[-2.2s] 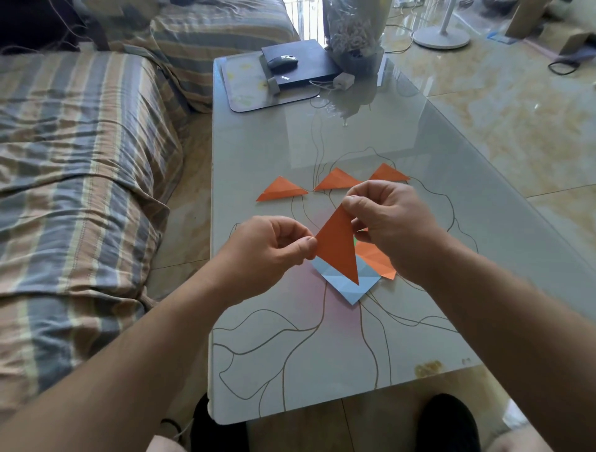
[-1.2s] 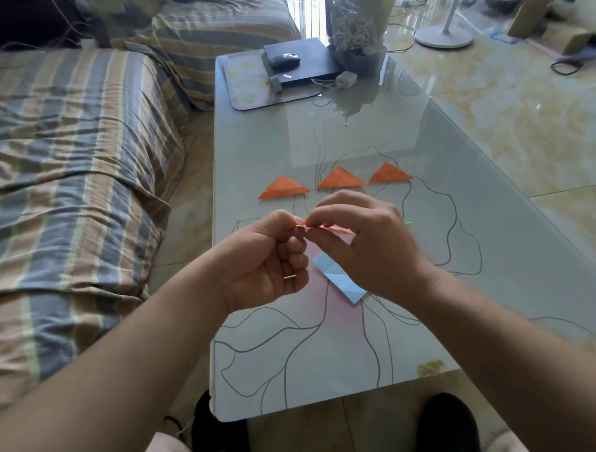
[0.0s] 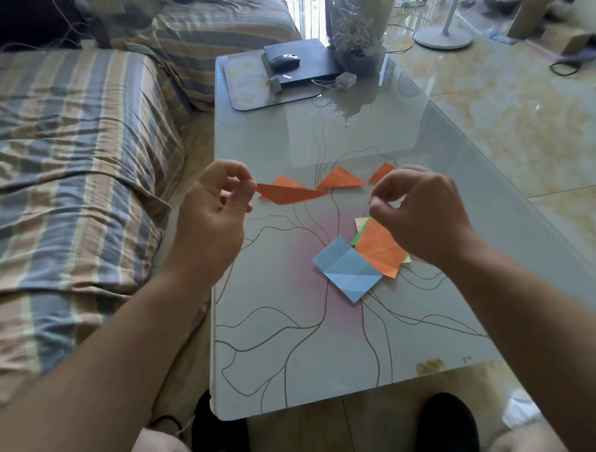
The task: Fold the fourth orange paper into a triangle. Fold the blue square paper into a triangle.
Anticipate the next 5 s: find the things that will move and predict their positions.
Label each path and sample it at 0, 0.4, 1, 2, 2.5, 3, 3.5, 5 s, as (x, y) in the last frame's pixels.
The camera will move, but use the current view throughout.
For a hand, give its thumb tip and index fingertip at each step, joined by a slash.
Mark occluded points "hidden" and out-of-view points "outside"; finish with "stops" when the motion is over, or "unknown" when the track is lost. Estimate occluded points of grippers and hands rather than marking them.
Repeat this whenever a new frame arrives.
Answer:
orange paper triangle: (287, 194) (329, 228) (339, 233) (320, 205) (327, 203) (306, 214) (300, 197) (298, 197)
left hand: (252, 179)/(254, 182) (299, 233)/(300, 230) (310, 239)/(302, 216) (297, 225)/(293, 211) (308, 230)/(308, 222) (287, 233)/(284, 229) (280, 207)/(279, 206) (326, 269)/(326, 274)
right hand: (375, 200)/(374, 204) (343, 206)/(342, 206) (317, 236)/(317, 235) (332, 213)/(339, 204) (310, 225)/(313, 230) (365, 206)/(368, 207) (388, 216)/(390, 218) (364, 261)/(361, 257)

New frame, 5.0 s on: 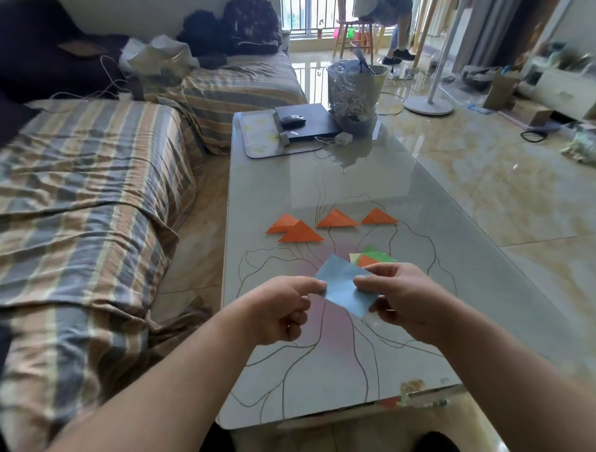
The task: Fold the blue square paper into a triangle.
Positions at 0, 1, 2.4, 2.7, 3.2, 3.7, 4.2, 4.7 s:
blue square paper: (346, 285) (319, 264) (322, 265) (323, 271) (324, 272) (324, 271) (326, 270) (328, 262)
left hand: (323, 291)/(323, 295) (309, 271)/(308, 260) (310, 275)/(322, 267) (312, 272)/(322, 268) (311, 265)/(316, 266) (314, 271)/(314, 267) (315, 272)/(318, 267) (314, 266)/(313, 259)
right hand: (354, 284)/(352, 281) (330, 288)/(325, 262) (327, 260)/(329, 274) (323, 269)/(334, 277) (326, 271)/(338, 277) (324, 270)/(339, 274) (327, 265)/(339, 268) (331, 261)/(351, 237)

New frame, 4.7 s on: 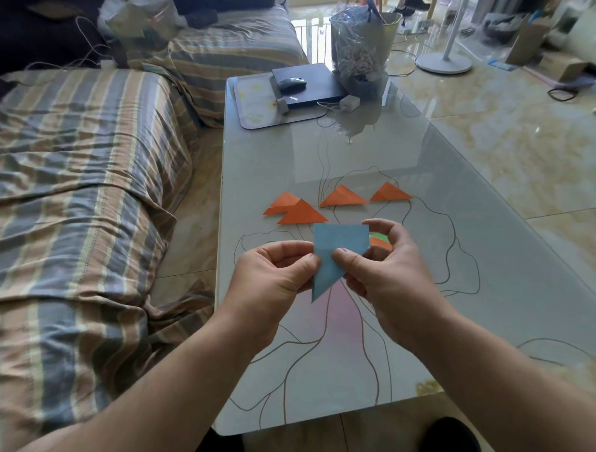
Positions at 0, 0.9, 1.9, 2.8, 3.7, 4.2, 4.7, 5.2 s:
blue square paper: (332, 253) (328, 249) (325, 240) (319, 234) (326, 240) (327, 238) (328, 238) (327, 254)
left hand: (315, 257)/(314, 249) (309, 255)/(310, 245) (308, 251)/(303, 239) (300, 248)/(296, 237) (314, 250)/(321, 254) (330, 267)/(326, 251) (330, 267)/(324, 253) (328, 276)/(322, 257)
right hand: (336, 252)/(360, 222) (352, 230)/(359, 220) (325, 257)/(324, 269) (307, 272)/(315, 296) (326, 258)/(330, 264) (327, 260)/(339, 263) (346, 243)/(346, 247) (368, 234)/(369, 223)

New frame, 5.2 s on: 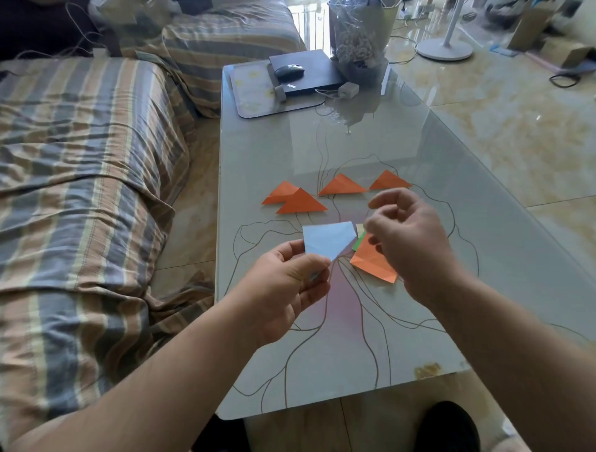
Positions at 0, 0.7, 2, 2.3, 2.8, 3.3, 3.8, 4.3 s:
blue square paper: (327, 241) (330, 267) (325, 256) (326, 263) (332, 262) (341, 262) (335, 270) (328, 259)
left hand: (328, 262)/(322, 244) (326, 255)/(324, 252) (305, 238)/(310, 241) (309, 245)/(315, 247) (316, 247)/(318, 246) (306, 242)/(304, 244) (322, 250)/(320, 239) (311, 244)/(311, 246)
right hand: (367, 221)/(369, 210) (334, 259)/(335, 263) (349, 244)/(349, 248) (337, 254)/(333, 241) (338, 248)/(336, 252) (342, 244)/(343, 253) (330, 248)/(335, 256) (345, 241)/(346, 247)

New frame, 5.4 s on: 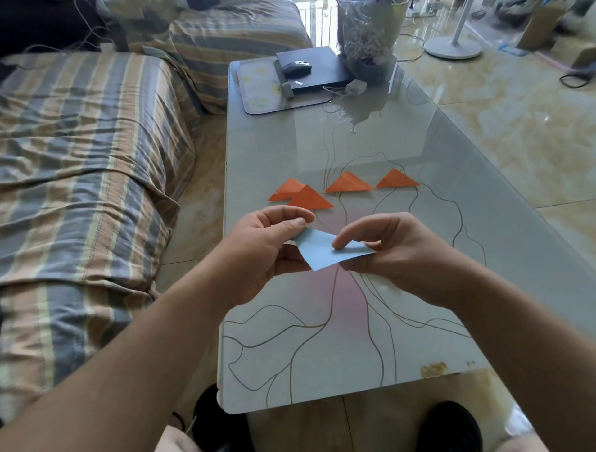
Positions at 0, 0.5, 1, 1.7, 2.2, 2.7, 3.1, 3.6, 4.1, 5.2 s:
blue square paper: (325, 250) (324, 241) (326, 227) (324, 225) (329, 225) (330, 221) (323, 214) (320, 211) stops
left hand: (302, 224)/(314, 222) (297, 208)/(311, 202) (329, 245)/(316, 202) (326, 240)/(310, 205) (325, 246)/(329, 235) (324, 235)/(332, 236) (318, 230)/(324, 227) (315, 225)/(320, 227) (337, 233)/(338, 229) (320, 227)/(322, 225)
right hand: (345, 265)/(337, 251) (337, 246)/(335, 245) (339, 238)/(350, 231) (331, 241)/(327, 242) (333, 240)/(328, 240) (333, 236)/(330, 237) (340, 232)/(342, 238) (346, 226)/(350, 234) (341, 227)/(343, 236) (343, 228)/(344, 234)

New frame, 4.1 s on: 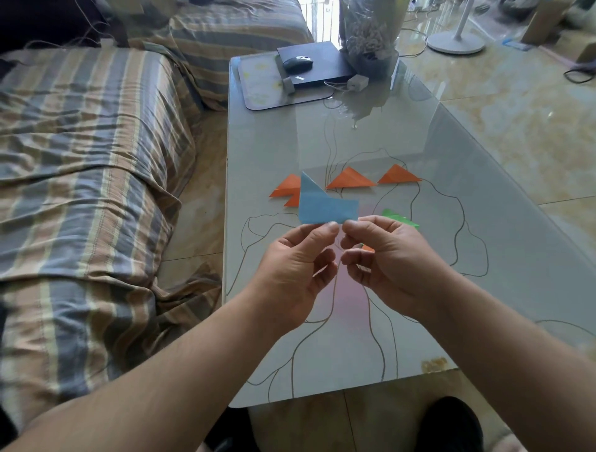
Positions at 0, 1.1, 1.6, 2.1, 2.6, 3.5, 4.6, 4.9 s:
blue square paper: (322, 206) (320, 208) (321, 206) (311, 220) (321, 239) (336, 232) (331, 242) (330, 231)
left hand: (339, 228)/(340, 225) (322, 222)/(323, 221) (306, 218)/(322, 216) (315, 221)/(316, 216) (339, 248)/(331, 229) (320, 232)/(333, 222) (318, 243)/(324, 225) (319, 245)/(323, 220)
right hand: (342, 222)/(345, 231) (344, 223)/(346, 229) (347, 220)/(346, 228) (338, 239)/(334, 244) (330, 240)/(331, 233) (336, 229)/(357, 231) (355, 253)/(336, 244) (341, 251)/(337, 240)

